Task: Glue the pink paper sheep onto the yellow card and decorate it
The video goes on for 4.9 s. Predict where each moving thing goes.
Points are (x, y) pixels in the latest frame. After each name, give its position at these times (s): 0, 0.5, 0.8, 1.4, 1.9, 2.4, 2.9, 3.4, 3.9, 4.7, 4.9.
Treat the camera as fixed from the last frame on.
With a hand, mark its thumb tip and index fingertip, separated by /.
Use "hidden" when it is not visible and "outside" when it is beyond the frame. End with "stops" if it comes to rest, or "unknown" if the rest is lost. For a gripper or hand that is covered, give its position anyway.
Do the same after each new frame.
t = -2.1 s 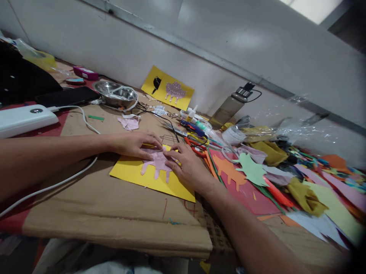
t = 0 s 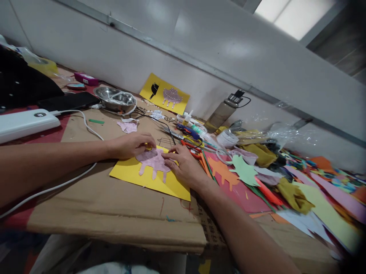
blue hot glue gun: (189, 132) (189, 132) (189, 132) (189, 132) (189, 129) (193, 120) (207, 116) (200, 130) (184, 145) (187, 142) (187, 142)
left hand: (145, 147)/(155, 150) (152, 146)/(154, 146) (155, 150)/(154, 149) (154, 150)/(154, 148) (154, 143)/(148, 141) (151, 141)/(149, 141) (150, 143)/(145, 140) (147, 146)/(145, 147) (147, 162)/(146, 164) (150, 147)/(151, 152) (152, 145)/(152, 148)
right hand: (164, 160)/(161, 155) (165, 160)/(161, 156) (164, 160)/(161, 156) (206, 135)/(203, 135) (195, 130)/(197, 129) (195, 122)/(195, 121) (196, 134)/(201, 128) (197, 146)/(196, 139) (184, 154)/(182, 154) (189, 152)/(186, 158) (188, 151)/(185, 157)

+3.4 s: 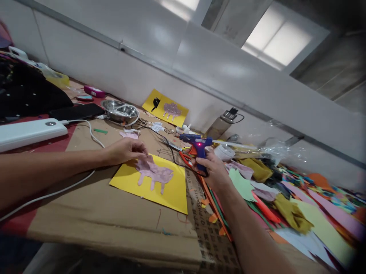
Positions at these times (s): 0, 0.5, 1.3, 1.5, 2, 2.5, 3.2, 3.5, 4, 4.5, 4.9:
blue hot glue gun: (198, 144) (183, 157) (185, 155) (185, 154) (183, 156) (185, 156) (181, 158) stops
left hand: (148, 157)/(146, 158) (147, 172)/(146, 174) (150, 157)/(151, 163) (153, 155)/(152, 158) (152, 160)/(152, 163) (156, 167)/(156, 166) (154, 166)/(154, 168) stops
right hand: (195, 158)/(194, 152) (183, 165)/(180, 166) (187, 164)/(184, 170) (186, 164)/(184, 169) (183, 166)/(181, 169) (185, 165)/(183, 162) (183, 167)/(182, 163) (182, 167)/(182, 164) (183, 166)/(182, 163) stops

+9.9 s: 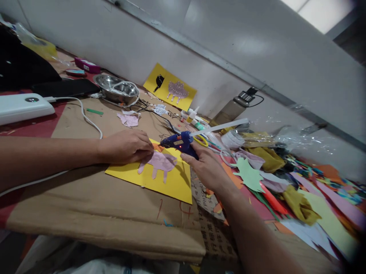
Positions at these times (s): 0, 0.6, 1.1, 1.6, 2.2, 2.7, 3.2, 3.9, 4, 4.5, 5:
blue hot glue gun: (180, 142) (179, 141) (174, 139) (173, 138) (179, 140) (174, 139) (179, 141) (176, 140) (177, 140) (174, 139) (177, 142)
right hand: (181, 153)/(178, 143) (180, 152)/(177, 142) (174, 150)/(171, 142) (174, 149)/(171, 143) (180, 152)/(178, 143) (174, 149)/(170, 141) (180, 152)/(176, 143) (177, 152)/(171, 144) (178, 153)/(172, 142) (175, 152)/(171, 140) (178, 154)/(173, 145)

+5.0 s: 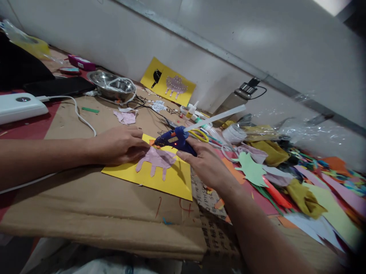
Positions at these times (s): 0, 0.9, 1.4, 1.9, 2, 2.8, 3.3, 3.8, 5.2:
blue hot glue gun: (175, 139) (173, 138) (173, 136) (174, 137) (174, 137) (175, 137) (177, 138) (182, 140) (186, 139)
right hand: (176, 151)/(171, 141) (173, 150)/(168, 144) (173, 148)/(167, 139) (174, 150)/(169, 141) (174, 149)/(170, 140) (175, 151)/(171, 143) (178, 151)/(176, 141) (183, 153)/(180, 144) (187, 151)/(185, 139)

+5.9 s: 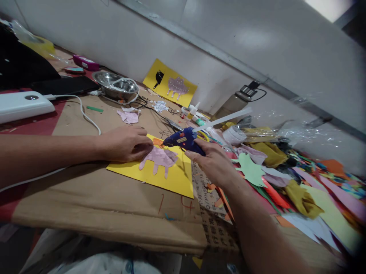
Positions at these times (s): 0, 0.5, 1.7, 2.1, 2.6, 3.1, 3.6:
blue hot glue gun: (184, 139) (177, 136) stops
right hand: (185, 151)/(183, 140) (178, 149)/(173, 143) stops

